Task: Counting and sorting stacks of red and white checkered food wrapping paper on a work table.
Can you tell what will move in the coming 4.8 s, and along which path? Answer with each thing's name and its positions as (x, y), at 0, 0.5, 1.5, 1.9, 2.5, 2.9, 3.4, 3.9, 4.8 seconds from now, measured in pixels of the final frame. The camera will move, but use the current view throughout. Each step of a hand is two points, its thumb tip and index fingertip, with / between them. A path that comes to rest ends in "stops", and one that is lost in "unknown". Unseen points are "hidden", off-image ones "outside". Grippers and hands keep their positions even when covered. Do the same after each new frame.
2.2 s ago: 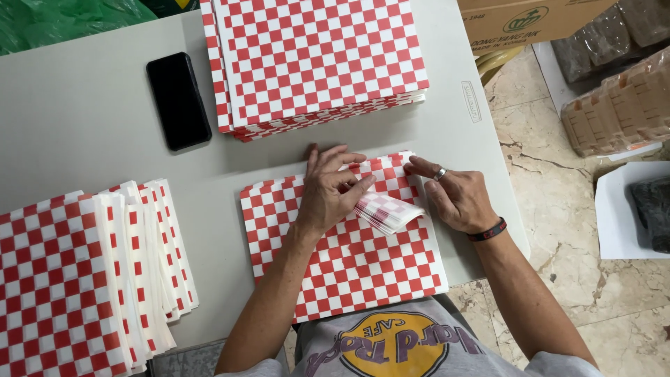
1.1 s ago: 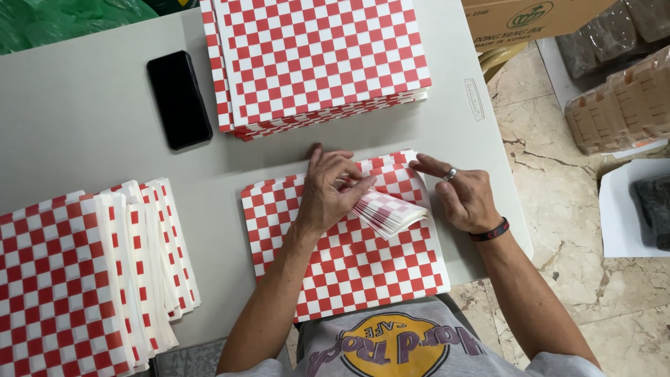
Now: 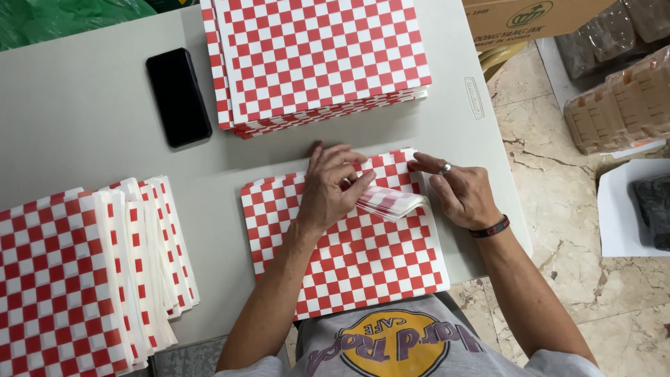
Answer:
left hand: (375, 177)/(355, 189) (373, 177)/(354, 188) (372, 178)/(357, 184) (375, 177)/(354, 190) (372, 173)/(355, 185) (374, 176)/(355, 187) (372, 177)/(358, 174) (373, 175)/(356, 186) (374, 179)/(359, 182)
right hand: (438, 175)/(416, 155) (435, 187)/(406, 161) (456, 175)/(429, 149) (439, 174)/(416, 155) (445, 175)/(421, 152) (430, 180)/(409, 159) (450, 174)/(424, 149) (434, 181)/(411, 158) (440, 178)/(415, 153)

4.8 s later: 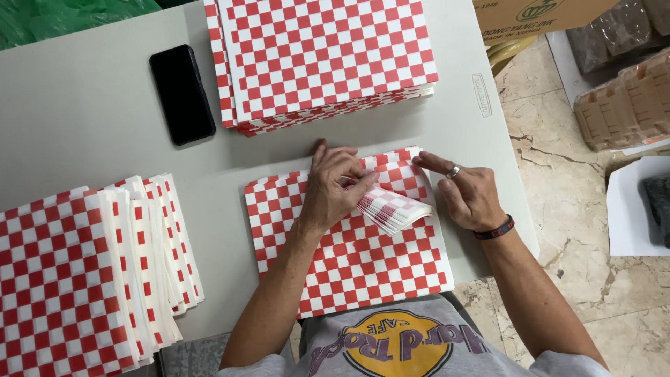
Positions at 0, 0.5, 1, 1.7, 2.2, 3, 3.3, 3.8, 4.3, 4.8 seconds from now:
right hand: (445, 178)/(420, 152) (441, 176)/(419, 155) (453, 175)/(427, 148) (446, 181)/(421, 151) (441, 176)/(419, 153) (433, 189)/(409, 161) (461, 176)/(435, 147) (434, 183)/(412, 158) (461, 177)/(436, 147) (460, 176)/(435, 148)

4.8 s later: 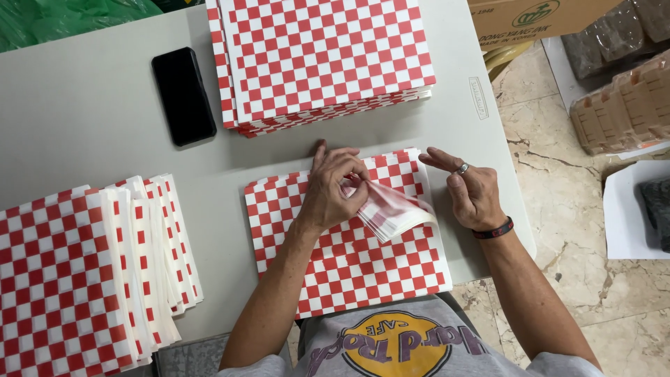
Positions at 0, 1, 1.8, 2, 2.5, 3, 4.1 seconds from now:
right hand: (456, 176)/(432, 149) (438, 185)/(417, 156) (448, 175)/(425, 152) (443, 175)/(421, 155) (430, 183)/(411, 160) (459, 175)/(431, 148) (457, 177)/(428, 148)

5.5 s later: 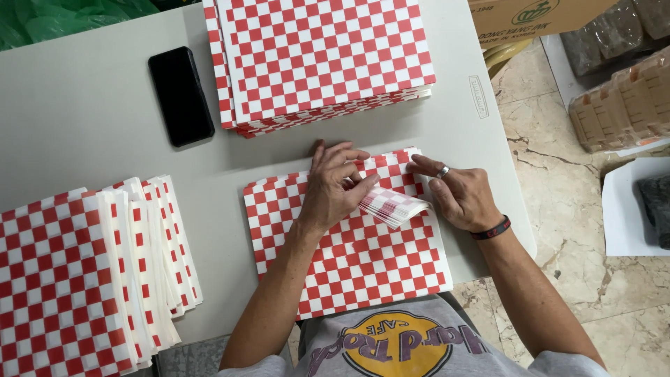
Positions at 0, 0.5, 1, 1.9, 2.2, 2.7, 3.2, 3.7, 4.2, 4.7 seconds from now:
right hand: (436, 179)/(415, 156) (451, 176)/(424, 150) (441, 175)/(419, 152) (441, 175)/(420, 153) (437, 182)/(414, 159) (443, 171)/(420, 152) (431, 180)/(408, 160) (447, 170)/(424, 146) (431, 182)/(411, 157) (448, 172)/(425, 149)

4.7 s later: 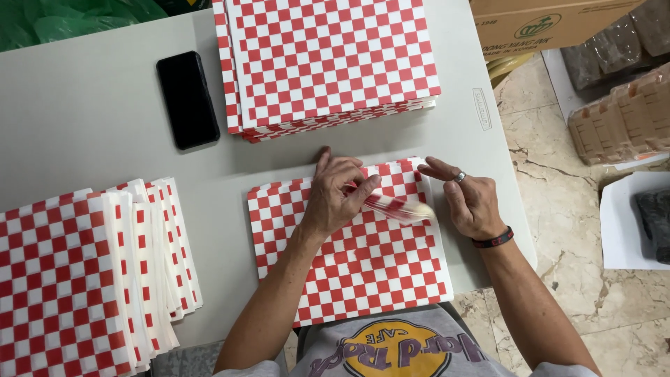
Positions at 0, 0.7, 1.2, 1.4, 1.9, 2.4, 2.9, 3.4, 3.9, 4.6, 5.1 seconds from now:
right hand: (451, 183)/(429, 159) (447, 185)/(423, 160) (442, 185)/(421, 164) (442, 190)/(420, 165) (447, 183)/(425, 162) (456, 183)/(433, 157) (442, 186)/(421, 163) (450, 181)/(428, 157) (443, 188)/(420, 164) (437, 191)/(417, 166) (449, 182)/(427, 160)

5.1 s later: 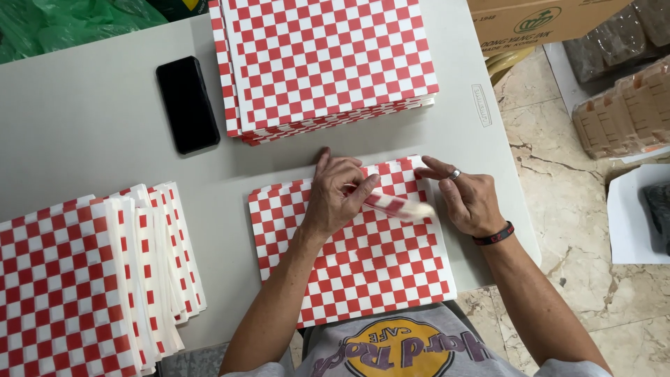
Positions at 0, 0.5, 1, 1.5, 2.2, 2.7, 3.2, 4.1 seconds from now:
left hand: (379, 181)/(364, 192) (381, 185)/(364, 193) (382, 184)/(362, 197) (380, 183)/(365, 178) (381, 185)/(361, 195) (381, 183)/(360, 196) (381, 185)/(360, 194) (374, 191)/(367, 192)
right hand: (449, 180)/(427, 159) (449, 182)/(425, 155) (445, 183)/(423, 162) (457, 181)/(432, 157) (440, 191)/(415, 168) (450, 181)/(426, 159) (458, 183)/(433, 155) (460, 182)/(435, 155)

